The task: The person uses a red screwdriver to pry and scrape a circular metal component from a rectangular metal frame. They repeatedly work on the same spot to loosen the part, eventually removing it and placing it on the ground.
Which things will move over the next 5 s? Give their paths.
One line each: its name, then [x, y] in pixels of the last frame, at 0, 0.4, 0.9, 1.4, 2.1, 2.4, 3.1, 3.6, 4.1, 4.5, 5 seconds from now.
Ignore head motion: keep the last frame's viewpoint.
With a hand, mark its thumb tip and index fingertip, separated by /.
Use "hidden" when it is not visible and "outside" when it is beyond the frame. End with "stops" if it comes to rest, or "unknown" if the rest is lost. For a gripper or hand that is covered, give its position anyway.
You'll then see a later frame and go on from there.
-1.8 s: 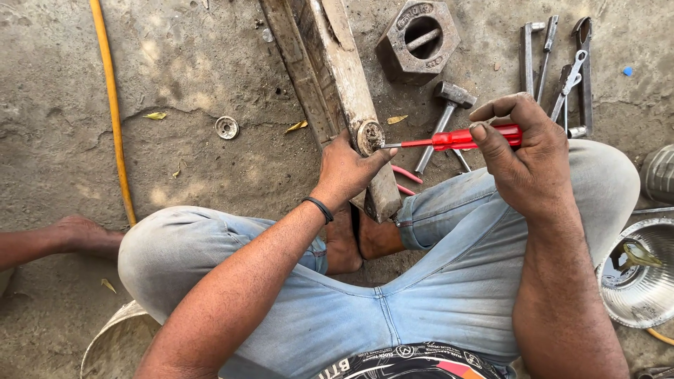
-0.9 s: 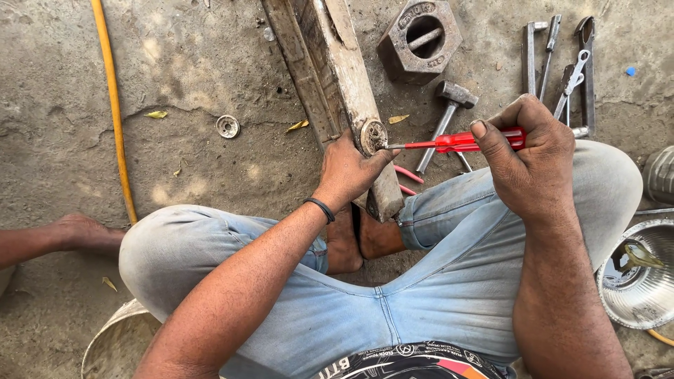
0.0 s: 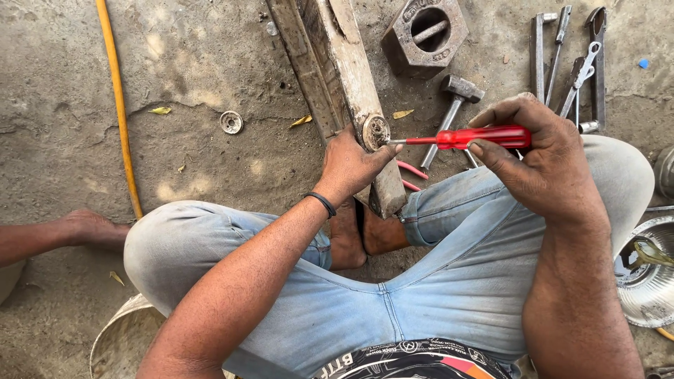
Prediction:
red screwdriver: [469, 138] [472, 136] [468, 129] [467, 129] [465, 127] [466, 130] [466, 136] [463, 133] [468, 131] [470, 124] [476, 120]
right hand: [473, 142]/[485, 122] [487, 131]/[491, 123] [466, 133]/[496, 103] [478, 118]/[507, 110] [476, 123]/[493, 108] [479, 112]/[498, 119] [479, 115]/[508, 139] [470, 119]/[492, 115] [479, 128]/[499, 108] [485, 112]/[505, 106] [498, 107]/[510, 100]

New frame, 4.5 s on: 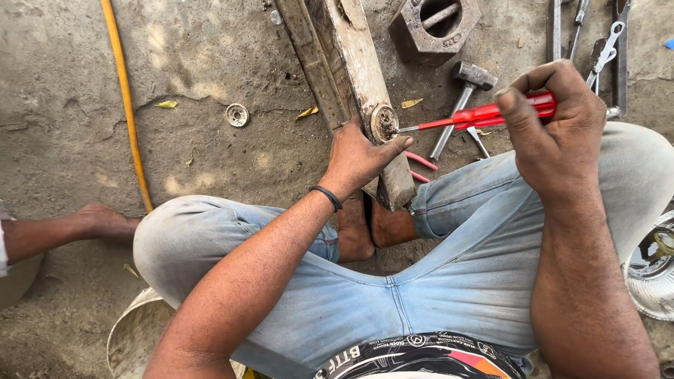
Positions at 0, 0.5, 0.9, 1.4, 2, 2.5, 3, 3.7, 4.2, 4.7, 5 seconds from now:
red screwdriver: [479, 116] [485, 111] [485, 112] [488, 113] [488, 117] [490, 112] [512, 105] [424, 133] [428, 115] [411, 145] [455, 117]
round metal knob dial: [384, 123] [384, 123] [384, 123] [384, 123] [384, 123] [384, 123] [384, 123] [384, 123] [387, 111] [370, 122] [323, 128]
rusty rectangular metal stove frame: [345, 77] [347, 74] [346, 74] [348, 73] [348, 72] [348, 72] [349, 72] [347, 65] [352, 59] [343, 87] [343, 87]
left hand: [408, 142]/[379, 121] [407, 141]/[379, 120] [408, 141]/[380, 123] [406, 140]/[380, 124] [408, 139]/[380, 121] [408, 140]/[381, 121] [409, 141]/[381, 120] [407, 143]/[394, 130] [412, 142]/[387, 112] [330, 114]/[345, 118] [321, 122]/[317, 109]
right hand: [496, 102]/[517, 96] [509, 98]/[523, 89] [502, 94]/[526, 84] [514, 92]/[521, 92] [503, 107]/[518, 91] [513, 105]/[525, 88] [552, 80]/[567, 65] [411, 129]/[420, 127] [396, 125]/[418, 113] [364, 157]/[387, 111] [422, 103]/[420, 97]

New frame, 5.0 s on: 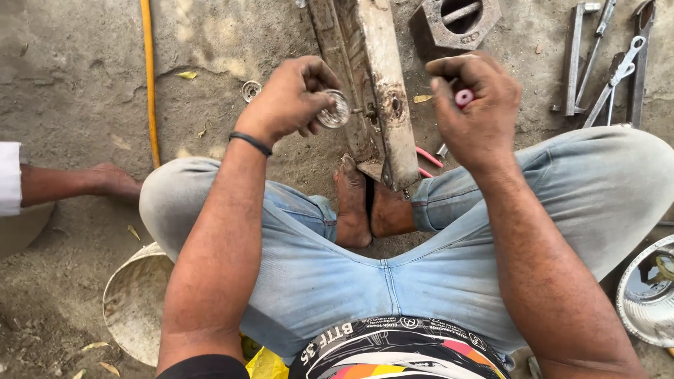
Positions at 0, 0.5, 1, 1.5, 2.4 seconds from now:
red screwdriver: [463, 98] [421, 125] [474, 105] [416, 125] [420, 113]
round metal knob dial: [333, 108] [315, 70] stops
rusty rectangular metal stove frame: [366, 69] [366, 69] [366, 69] [351, 60] [360, 31]
left hand: [332, 96]/[330, 85] [355, 58]/[373, 92] [126, 247]/[125, 262] [274, 95]/[269, 86] [406, 59]/[395, 44]
right hand: [433, 81]/[432, 76] [390, 113]/[388, 102] [437, 91]/[437, 82] [381, 133]/[409, 79] [390, 123]/[414, 66]

